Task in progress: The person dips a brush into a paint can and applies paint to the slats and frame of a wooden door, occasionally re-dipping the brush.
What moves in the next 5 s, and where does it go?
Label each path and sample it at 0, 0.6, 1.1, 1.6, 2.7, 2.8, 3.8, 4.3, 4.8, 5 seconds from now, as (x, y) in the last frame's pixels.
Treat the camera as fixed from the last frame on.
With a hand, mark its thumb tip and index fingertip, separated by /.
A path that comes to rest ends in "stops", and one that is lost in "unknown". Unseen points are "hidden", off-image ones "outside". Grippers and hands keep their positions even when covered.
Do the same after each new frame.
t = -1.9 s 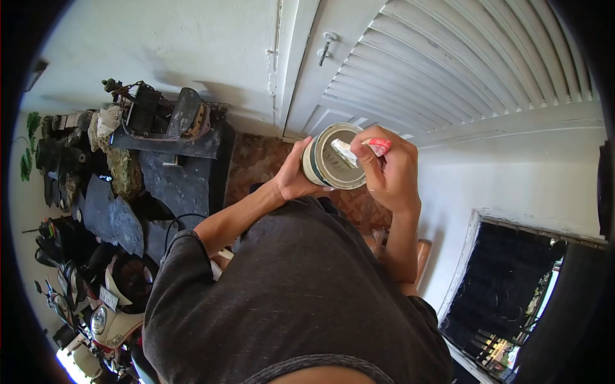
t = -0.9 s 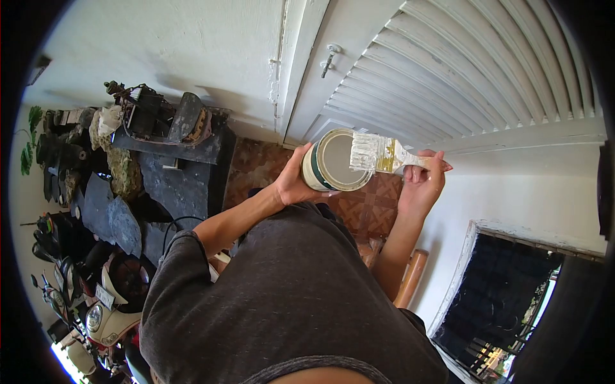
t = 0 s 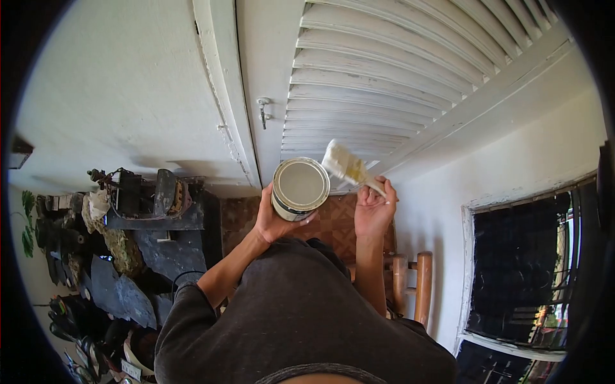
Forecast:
open paint can: (300, 189) (292, 187) (284, 190) (286, 191) (283, 191) (284, 191) (275, 193) (280, 193) stops
paintbrush with red-tipped handle: (357, 171) (401, 115) (325, 100) (438, 120) (435, 117) (416, 116) (406, 115) (433, 120) (379, 117) (386, 115)
left hand: (273, 181)/(303, 180) (269, 181)/(300, 179) (264, 188)/(295, 184) (267, 189)/(299, 185) (265, 188)/(298, 187) (266, 187)/(300, 187) (255, 189)/(291, 188) (259, 187)/(296, 188) stops
right hand: (391, 181)/(379, 178) (412, 143)/(409, 134) (345, 115)/(338, 108) (447, 140)/(444, 133) (442, 126)/(437, 123) (428, 123)/(420, 118) (414, 128)/(408, 122) (445, 133)/(440, 127) (393, 128)/(385, 123) (403, 126)/(396, 121)

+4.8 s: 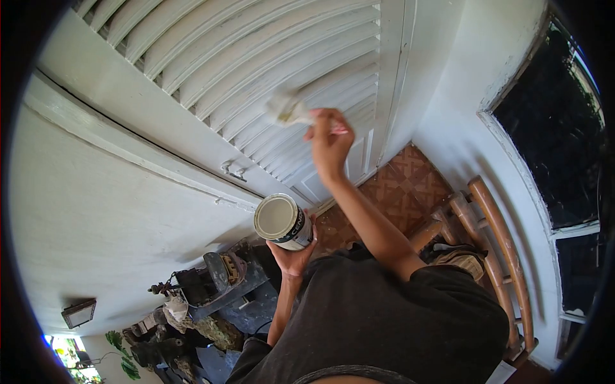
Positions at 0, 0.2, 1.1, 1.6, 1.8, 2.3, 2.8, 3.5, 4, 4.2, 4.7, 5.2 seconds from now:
paintbrush with red-tipped handle: (301, 114) (306, 108) (289, 129) (361, 82) (363, 78) (279, 148) (317, 97) (264, 134) (237, 122) (244, 113) (324, 67) (286, 87)
right hand: (319, 113)/(311, 114) (328, 103)/(319, 105) (312, 124)/(303, 128) (384, 86)/(374, 84) (388, 84)/(378, 82) (303, 143)/(292, 148) (342, 105)/(335, 103) (295, 131)/(287, 134) (256, 122)/(249, 124) (268, 108)/(258, 110) (347, 76)/(337, 71) (311, 83)/(302, 83)

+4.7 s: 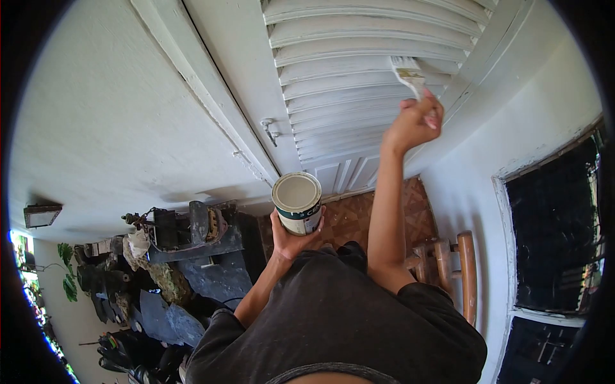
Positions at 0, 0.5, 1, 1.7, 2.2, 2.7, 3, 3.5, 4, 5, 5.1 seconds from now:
open paint can: (297, 204) (299, 200) (297, 200) (300, 200) (306, 197) (312, 204) (306, 210) (306, 206) (304, 207) (305, 204) (312, 204)
paintbrush with red-tipped handle: (413, 82) (376, 80) (429, 79) (463, 86) (408, 73) (430, 95) (405, 85) (392, 72) (418, 87) (351, 93) (374, 89)
left hand: (280, 205)/(309, 197) (283, 202)/(314, 195) (279, 200)/(311, 194) (285, 203)/(315, 196) (292, 197)/(323, 196) (298, 204)/(330, 203) (292, 211)/(321, 210) (291, 209)/(320, 207) (288, 208)/(317, 206) (287, 204)/(316, 200) (291, 204)/(322, 203)
right hand: (429, 99)/(422, 91) (400, 89)/(391, 84) (438, 89)/(432, 83) (476, 94)/(469, 91) (424, 68)/(418, 74) (444, 98)/(435, 98) (416, 88)/(406, 90) (405, 74)/(397, 78) (427, 93)/(421, 92) (371, 96)/(360, 95) (392, 97)/(380, 94)

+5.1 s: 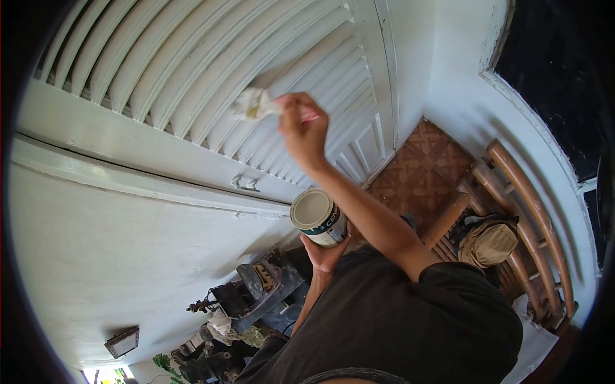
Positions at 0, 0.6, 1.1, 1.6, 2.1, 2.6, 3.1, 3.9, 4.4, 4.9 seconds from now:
open paint can: (318, 218) (326, 197) (337, 179) (345, 175) (355, 173) (347, 179) (344, 180) (345, 177) (350, 172) (349, 167)
paintbrush with red-tipped handle: (268, 106) (321, 63) (346, 25) (359, 14) (369, 15) (351, 22) (382, 22) (384, 21) (370, 18) (362, 15)
left hand: (300, 229)/(326, 212) (310, 207)/(335, 186) (321, 190)/(347, 169) (329, 185)/(356, 164) (340, 183)/(367, 165) (333, 189)/(358, 170) (331, 189)/(356, 170) (331, 186)/(357, 168) (337, 181)/(363, 164) (334, 177)/(361, 159)
right hand: (287, 98)/(278, 104) (343, 63)/(332, 68) (373, 18)/(365, 23) (380, 11)/(371, 11) (396, 14)/(387, 13) (379, 12)/(372, 17) (405, 24)/(398, 24) (404, 29)/(398, 29) (398, 15)/(390, 20) (389, 9)/(382, 15)

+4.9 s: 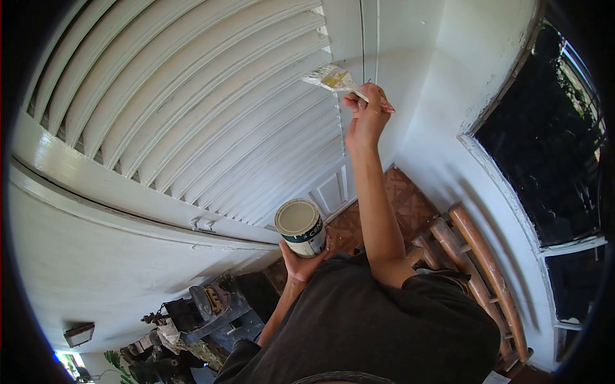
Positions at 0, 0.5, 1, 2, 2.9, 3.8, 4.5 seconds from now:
open paint can: (301, 228) (304, 224) (303, 224) (294, 229) (295, 226) (301, 222) (287, 237)
paintbrush with red-tipped handle: (343, 84) (353, 93) (360, 75) (323, 71) (295, 90) (324, 66) (287, 101)
left hand: (285, 234)/(314, 221) (284, 231)/(315, 219) (285, 229)/(311, 216) (278, 235)/(305, 221) (280, 232)/(307, 219) (286, 227)/(316, 214) (272, 244)/(299, 228)
right hand: (373, 84)/(364, 88) (379, 97)/(370, 99) (391, 88)/(385, 88) (352, 62)/(342, 66) (323, 83)/(311, 89) (354, 51)/(343, 58) (314, 91)/(299, 99)

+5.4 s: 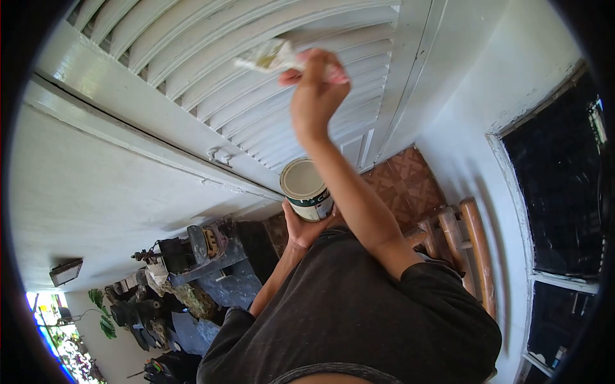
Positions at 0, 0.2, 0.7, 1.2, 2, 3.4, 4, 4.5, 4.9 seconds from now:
open paint can: (306, 191) (303, 195) (299, 212) (291, 226) (290, 226) (289, 216) (277, 220) (289, 223) (287, 238)
paintbrush with red-tipped handle: (283, 60) (310, 41) (357, 68) (338, 49) (325, 55) (407, 40) (195, 114) (194, 107) (252, 94)
left hand: (283, 195)/(315, 183) (282, 199)/(317, 188) (281, 214)/(312, 205) (276, 228)/(306, 219) (273, 227)/(305, 220) (272, 217)/(301, 211) (261, 220)/(288, 211) (267, 227)/(297, 219) (266, 241)/(293, 230)
right hand: (314, 51)/(303, 55) (342, 29)/(327, 34) (374, 75)/(377, 73) (340, 68)/(338, 44) (330, 76)/(323, 53) (435, 54)/(429, 45) (207, 112)/(204, 115) (206, 101)/(208, 106) (278, 102)/(272, 97)

